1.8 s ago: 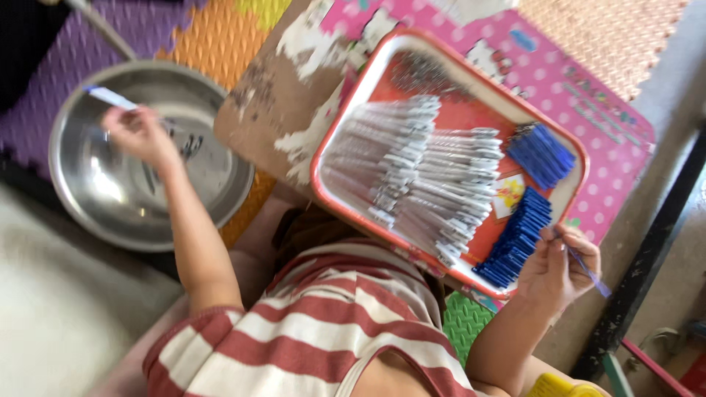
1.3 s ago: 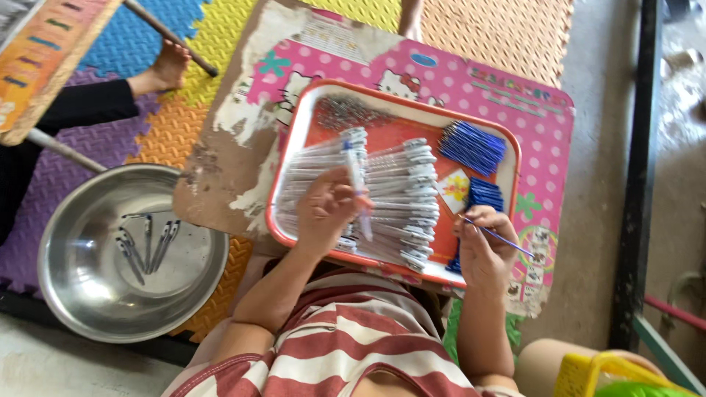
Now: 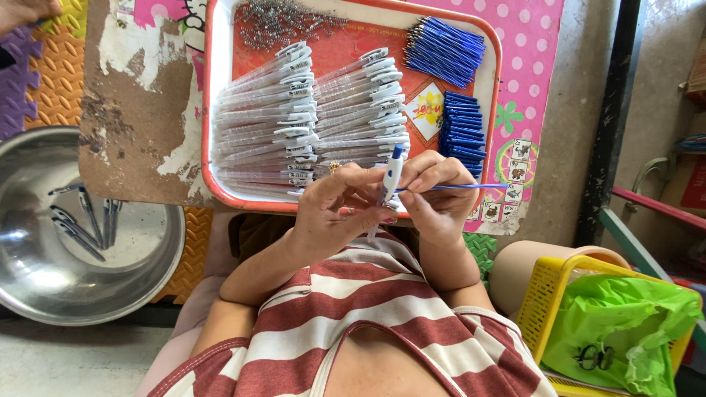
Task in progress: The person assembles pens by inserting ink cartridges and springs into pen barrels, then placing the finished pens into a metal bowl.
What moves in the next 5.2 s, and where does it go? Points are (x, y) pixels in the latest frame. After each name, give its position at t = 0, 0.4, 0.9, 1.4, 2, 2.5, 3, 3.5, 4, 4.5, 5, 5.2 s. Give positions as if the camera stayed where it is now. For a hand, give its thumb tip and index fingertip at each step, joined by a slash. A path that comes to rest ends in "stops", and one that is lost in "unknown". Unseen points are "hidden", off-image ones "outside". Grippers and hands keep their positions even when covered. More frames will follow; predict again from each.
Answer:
clear pen with white clip: (386, 190) (391, 198) (380, 187) (390, 215) (392, 224) (355, 200) (356, 206) (369, 201) (343, 155) (279, 118) (348, 168) (311, 115)
blue ink refill: (455, 187) (458, 187) (457, 203) (442, 153) (532, 125) (512, 147) (515, 168) (447, 189) (424, 191) (436, 177) (432, 194) (436, 187)
blue pen plunger: (397, 152) (403, 157) (389, 143) (431, 142) (489, 141) (469, 131) hidden hidden hidden hidden hidden hidden
blue ink refill: hidden hidden hidden hidden hidden hidden hidden hidden hidden (395, 154) (387, 170) (386, 161)
left hand: (393, 216)/(388, 169) (400, 223)/(393, 174) (387, 211)/(384, 169) (396, 222)/(410, 194) (388, 228)/(409, 208) (356, 203)/(368, 178) (357, 210)/(367, 178) (372, 197)/(386, 191) (357, 160)/(359, 150) (283, 123)/(293, 114) (358, 173)/(359, 169) (322, 121)/(326, 127)
right hand: (396, 191)/(415, 188) (403, 196)/(424, 190) (446, 195)/(438, 192) (417, 179)/(419, 172) (535, 109)/(499, 112) (489, 134)/(489, 129) (490, 144)/(492, 135) (410, 174)/(403, 166) (394, 172)/(392, 166) (410, 160)/(408, 154) (405, 172)/(403, 167) (413, 169)/(411, 163)

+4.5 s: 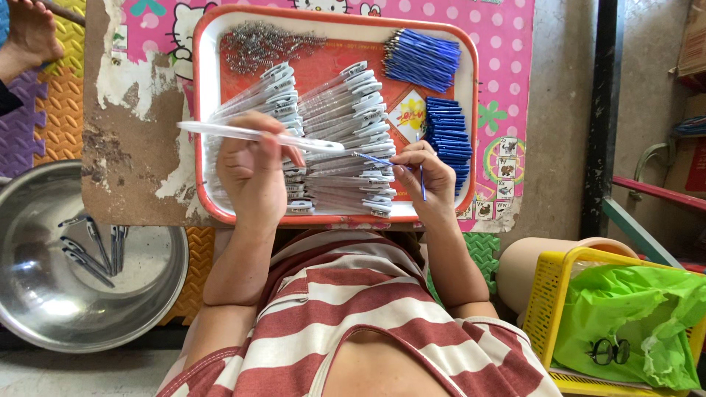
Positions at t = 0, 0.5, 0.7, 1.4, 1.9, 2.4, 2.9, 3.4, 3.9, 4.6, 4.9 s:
clear pen with white clip: (260, 136) (334, 178) (297, 131) (250, 73) (314, 139) (338, 103) hidden hidden hidden hidden hidden
blue ink refill: (421, 180) (420, 197) (424, 189) (468, 59) (423, 125) (410, 105) (444, 128) (485, 155) (479, 156) (486, 163) (492, 168)
blue ink refill: (381, 161) (374, 177) (373, 168) (432, 50) hidden hidden hidden hidden hidden hidden hidden
left hand: (264, 139)/(274, 131) (345, 182)/(345, 178) (308, 135)/(312, 141) (249, 66)/(266, 52) (319, 144)/(318, 133) (124, 149)/(77, 131) (102, 171)/(72, 159) (49, 212)/(11, 210) (147, 248)/(113, 239) (160, 243)/(130, 233) (158, 246)/(133, 241)
right hand: (395, 166)/(393, 160) (391, 178)/(390, 173) (400, 174)/(397, 169) (453, 45)/(451, 42) (393, 112)/(384, 96) (384, 93)/(377, 83) (387, 95)/(375, 93) (523, 160)/(475, 129) (516, 158)/(472, 134) (512, 156)/(465, 140) (517, 160)/(470, 142)

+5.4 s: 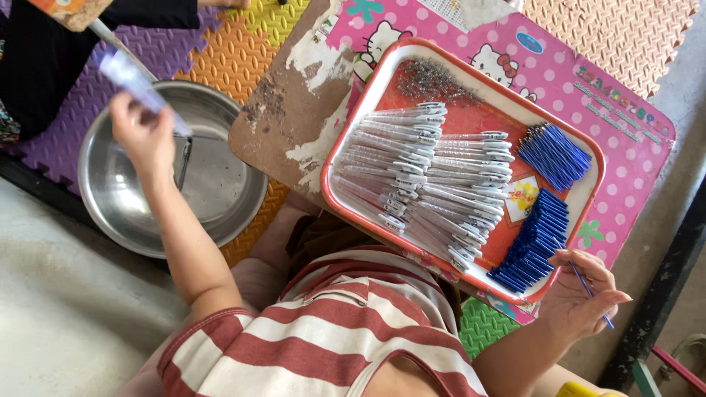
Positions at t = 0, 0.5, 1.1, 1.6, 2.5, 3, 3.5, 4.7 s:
blue ink refill: (590, 291) (589, 303) (554, 265) (549, 275) (554, 270) (548, 284) (548, 224) (557, 284)
clear pen with white clip: (143, 93) (307, 111) (438, 197) (477, 239) (491, 253) (483, 232) (487, 253) (435, 253)
clear pen with white clip: (150, 90) (311, 109) (312, 122) stops
blue pen plunger: hidden hidden (453, 153) (499, 203) (521, 215) (508, 192) (527, 219) (535, 244)
left hand: (170, 111)/(146, 94) (299, 135)/(302, 120) (426, 226)/(447, 176) (459, 269)/(491, 223) (471, 287)/(501, 236) (465, 264)/(494, 219) (460, 275)/(496, 247) (422, 271)/(456, 245)
right hand: (622, 299)/(575, 259) (630, 325)/(582, 275) (530, 267)/(544, 259) (493, 254)/(511, 259) (503, 253)/(525, 258) (526, 260)/(524, 261) (549, 210)/(509, 216) (548, 256)/(551, 253)

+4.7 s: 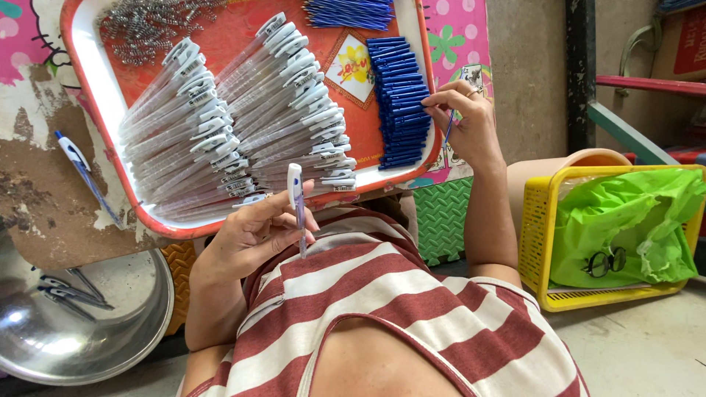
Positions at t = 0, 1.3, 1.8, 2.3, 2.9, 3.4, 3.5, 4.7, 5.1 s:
blue ink refill: (449, 127) (354, 156) (354, 150) (340, 164) (331, 161) (326, 158) (328, 157) (411, 125) (391, 11)
clear pen with white clip: (298, 210) (241, 142) (222, 124) (212, 139) (165, 115) (111, 107) (82, 111) outside (128, 117)
blue ink refill: hidden (269, 154) (297, 145) (304, 161) (296, 159) (291, 156) (291, 156) (367, 102) outside
left hand: (300, 235)/(310, 186) (241, 146)/(244, 125) (217, 126)/(222, 102) (219, 139)/(214, 127) (155, 110)/(161, 104) (89, 101)/(101, 92) (54, 95)/(68, 91) outside (132, 107)/(133, 69)
right hand: (424, 106)/(424, 101) (324, 153)/(316, 144) (326, 149)/(322, 140) (310, 167)/(306, 159) (302, 167)/(298, 162) (299, 163)/(296, 159) (301, 162)/(296, 159) (386, 100)/(384, 97) (375, 6)/outside

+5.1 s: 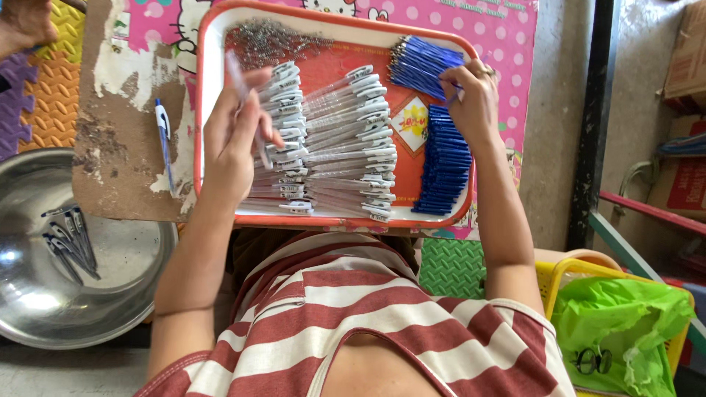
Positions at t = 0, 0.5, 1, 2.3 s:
blue ink refill: (457, 90) (446, 116) (427, 175) hidden
clear pen with white clip: (249, 108) (291, 125) (353, 157) hidden
left hand: (257, 101)/(269, 74) (291, 129)/(286, 121) (218, 150)/(198, 120) unknown
right hand: (445, 83)/(442, 76) (417, 95)/(416, 89) (401, 161)/(398, 151) unknown

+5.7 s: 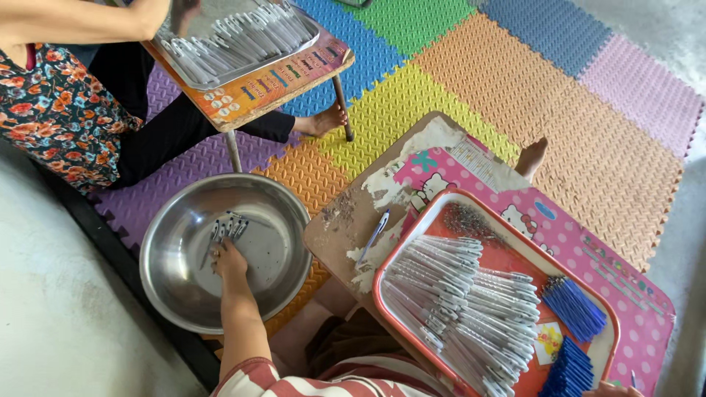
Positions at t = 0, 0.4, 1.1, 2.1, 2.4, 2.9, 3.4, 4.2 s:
blue ink refill: hidden (623, 395) outside outside outside outside outside outside
bunch of pens: (226, 235) (260, 251) (239, 211) (365, 221) (368, 213) (375, 217) (377, 231) (377, 231)
clear pen with white clip: hidden hidden hidden hidden hidden (372, 234) (510, 328) (531, 371)
left hand: (235, 256)/(221, 236) (256, 269)/(245, 249) (243, 224)/(232, 214) (355, 228)/(351, 222) (368, 242)/(373, 228) (372, 241)/(378, 223) (506, 355)/(514, 321) outside/(534, 362)

